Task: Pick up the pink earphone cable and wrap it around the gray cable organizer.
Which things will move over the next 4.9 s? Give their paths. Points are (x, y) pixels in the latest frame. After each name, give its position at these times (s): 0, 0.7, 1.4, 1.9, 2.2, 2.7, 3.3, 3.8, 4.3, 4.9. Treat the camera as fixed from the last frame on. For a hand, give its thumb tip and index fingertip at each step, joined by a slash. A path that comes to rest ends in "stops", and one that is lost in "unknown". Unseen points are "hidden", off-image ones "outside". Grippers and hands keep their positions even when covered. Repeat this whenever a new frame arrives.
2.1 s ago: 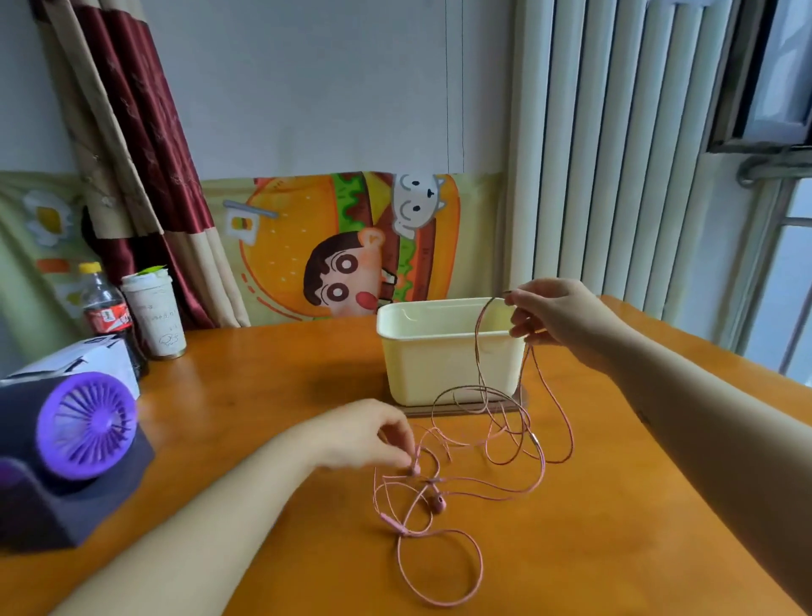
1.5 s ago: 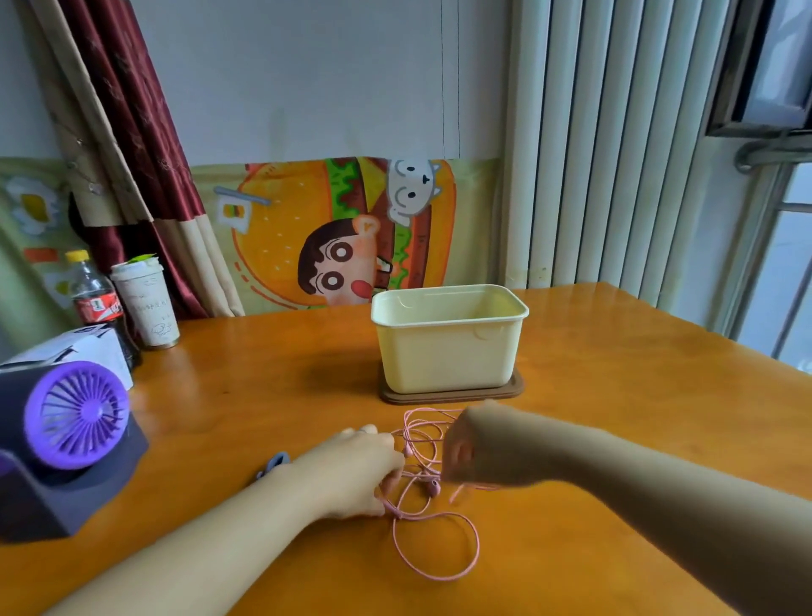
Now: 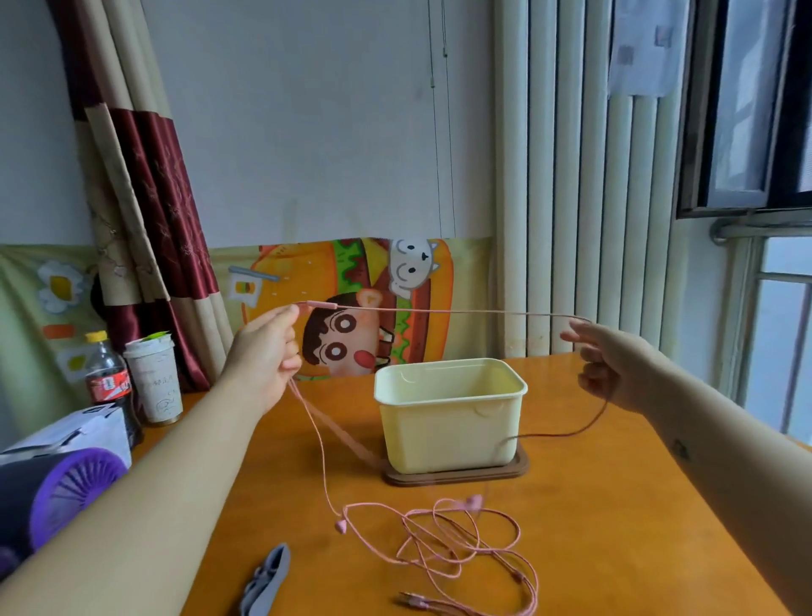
pink earphone cable: (431, 508) (421, 527) (392, 510) (440, 426) (450, 496) (455, 474) (478, 498) (473, 518) (515, 518) (471, 494)
left hand: (294, 308)/(304, 306) (315, 324)/(328, 327) (309, 281)/(329, 283) (304, 308)/(311, 309) (339, 313)/(353, 311) (336, 295)/(358, 302) (300, 425)/(298, 408) (439, 414)/(461, 440) (486, 526)/(517, 472) (389, 364)/(406, 374)
right hand: (567, 323)/(554, 337) (533, 427)/(530, 405) (435, 556)/(450, 556) (597, 493)/(587, 488) (518, 500)/(519, 466) (477, 543)/(465, 516) (442, 354)/(432, 378) (431, 371)/(423, 383) (436, 345)/(424, 354) (492, 479)/(488, 483)

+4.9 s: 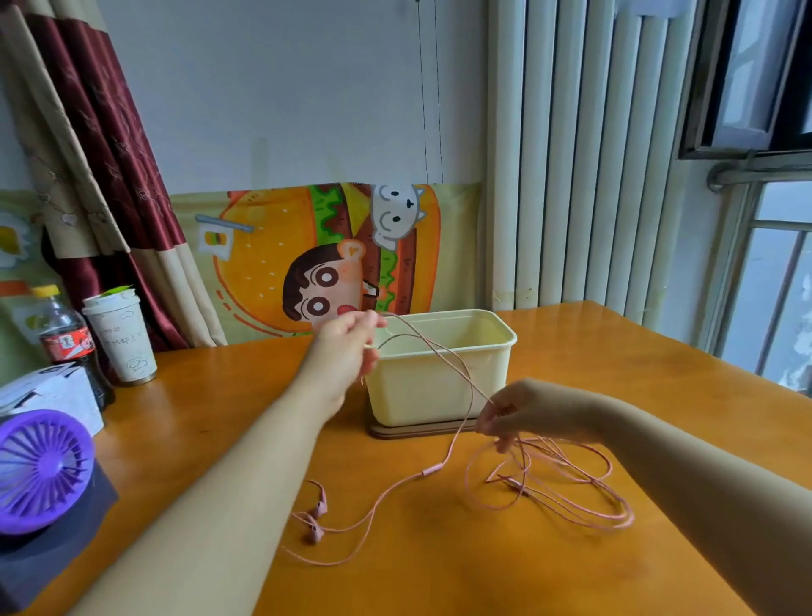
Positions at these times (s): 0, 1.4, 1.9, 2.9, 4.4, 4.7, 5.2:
pink earphone cable: (457, 445) (429, 435) (409, 435) (399, 412) (452, 488) (430, 473) (442, 452)
left hand: (368, 312)/(387, 322) (409, 325)/(421, 328) (395, 317)/(409, 324) (259, 353)/(279, 352) (445, 500)/(446, 508) (431, 410)/(442, 417) (465, 392)/(460, 386)
right hand: (479, 429)/(474, 432) (499, 402)/(490, 380) (453, 417)/(431, 368) (599, 375)/(581, 364) (481, 519)/(469, 478) (463, 442)/(465, 457) (459, 367)/(452, 393)

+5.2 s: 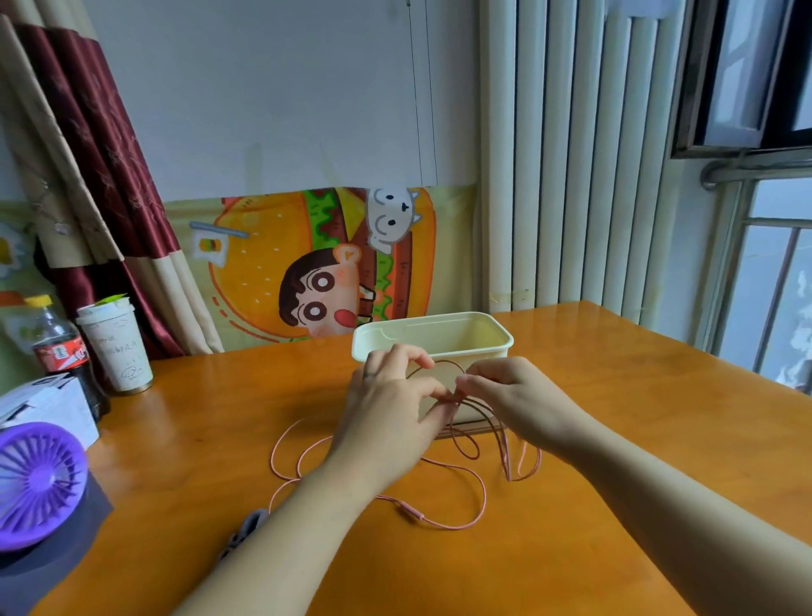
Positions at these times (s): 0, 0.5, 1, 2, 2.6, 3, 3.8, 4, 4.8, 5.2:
pink earphone cable: (438, 457) (402, 423) (412, 420) (396, 414) (401, 412) (395, 415) (387, 448) (399, 446) (428, 447) (461, 454)
left hand: (460, 396)/(455, 390) (353, 328)/(370, 321) (401, 320)/(419, 312) (370, 333)/(391, 330) (355, 351)/(369, 356) (295, 340)/(366, 365) (376, 392)/(396, 378) (412, 394)/(426, 375) (369, 411)/(395, 414) (450, 479)/(472, 418)
right hand: (453, 371)/(447, 398) (514, 410)/(510, 398) (413, 376)/(411, 349) (542, 271)/(492, 316) (569, 247)/(500, 295) (560, 290)/(530, 299) (511, 453)/(498, 402) (412, 422)/(408, 377) (501, 373)/(490, 353) (501, 365)/(466, 350)

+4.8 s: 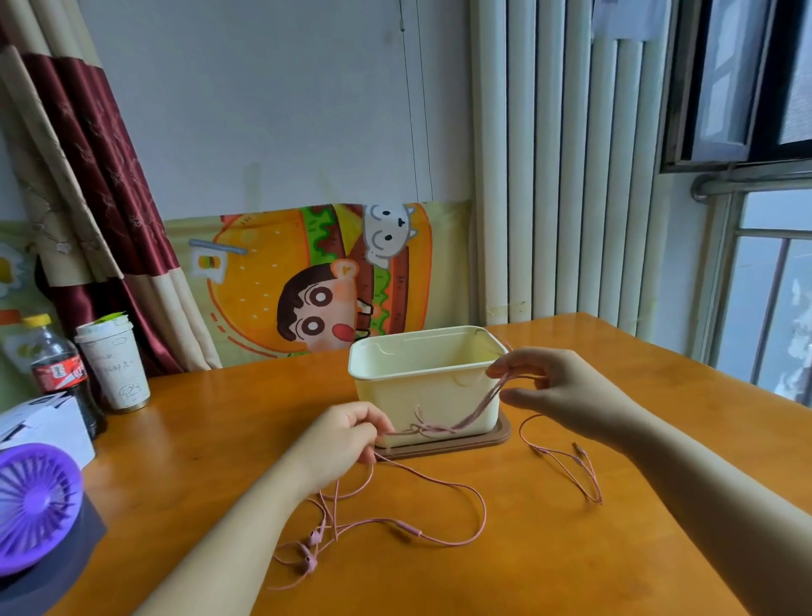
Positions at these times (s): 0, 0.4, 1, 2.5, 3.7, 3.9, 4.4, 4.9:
pink earphone cable: (425, 464) (457, 471) (450, 474) (461, 452) (401, 465) (411, 478) (414, 479) (409, 463)
left hand: (366, 428)/(392, 431) (446, 496)/(468, 434) (483, 433)/(475, 421) (435, 403)/(438, 409) (375, 433)/(373, 441) (394, 421)/(392, 407) (421, 434)/(412, 362) (363, 395)/(377, 391)
right hand: (495, 389)/(484, 370) (495, 381)/(460, 367) (479, 392)/(473, 390) (520, 345)/(509, 346) (528, 434)/(559, 431) (553, 501)/(548, 447) (423, 413)/(416, 423) (553, 314)/(522, 326)

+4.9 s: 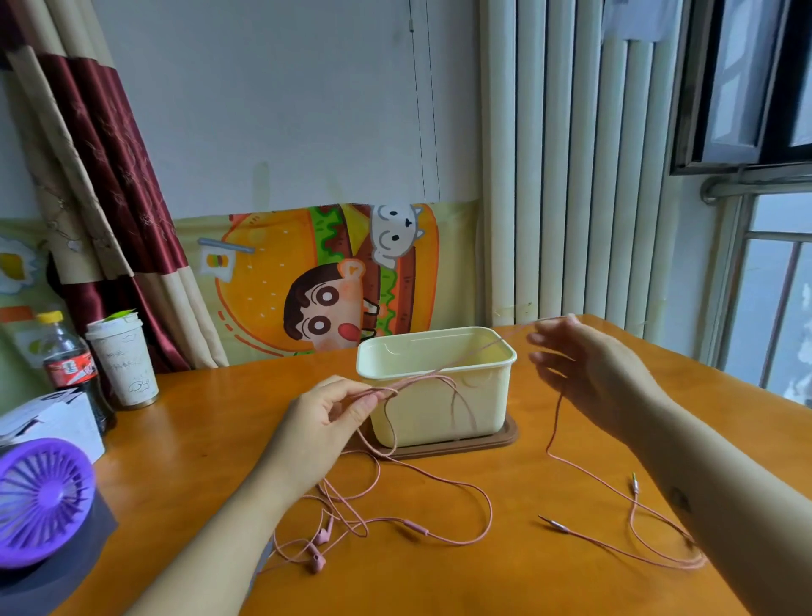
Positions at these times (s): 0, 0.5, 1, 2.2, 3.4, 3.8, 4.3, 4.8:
pink earphone cable: (419, 464) (426, 460) (415, 480) (419, 466) (433, 471) (435, 474) (441, 470) (430, 470)
left hand: (373, 395)/(387, 391) (345, 405)/(355, 407) (355, 407)/(361, 420) (388, 433)/(398, 418) (420, 398)/(435, 402) (443, 424)/(437, 399) (448, 416)/(437, 415) (451, 416)/(454, 409)
right hand: (564, 316)/(533, 328) (637, 355)/(613, 357) (538, 439)/(560, 414) (464, 388)/(453, 378) (449, 416)/(450, 414) (451, 420)/(447, 412) (456, 412)/(458, 408) (448, 419)/(444, 415)

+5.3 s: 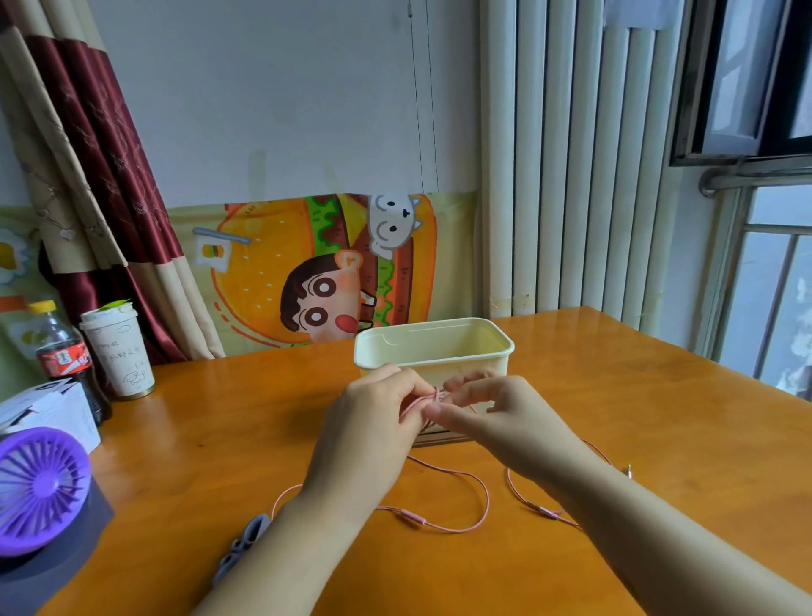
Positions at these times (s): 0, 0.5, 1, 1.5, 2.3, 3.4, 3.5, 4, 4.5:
pink earphone cable: (438, 457) (445, 461) (437, 456) (421, 436) (463, 446) (366, 457) (359, 458) (382, 460) (398, 460)
left hand: (435, 391)/(442, 389) (458, 399)/(451, 407) (407, 362)/(432, 347) (370, 342)/(387, 340) (463, 404)/(443, 348) (256, 404)/(259, 393) (247, 402)/(246, 391) (361, 365)/(366, 341) (397, 366)/(427, 359)
right hand: (419, 403)/(431, 417) (469, 384)/(476, 381) (473, 408)/(461, 390) (476, 436)/(487, 402) (449, 335)/(458, 349) (546, 402)/(573, 402) (568, 406)/(583, 401) (409, 397)/(418, 344) (412, 381)/(405, 323)

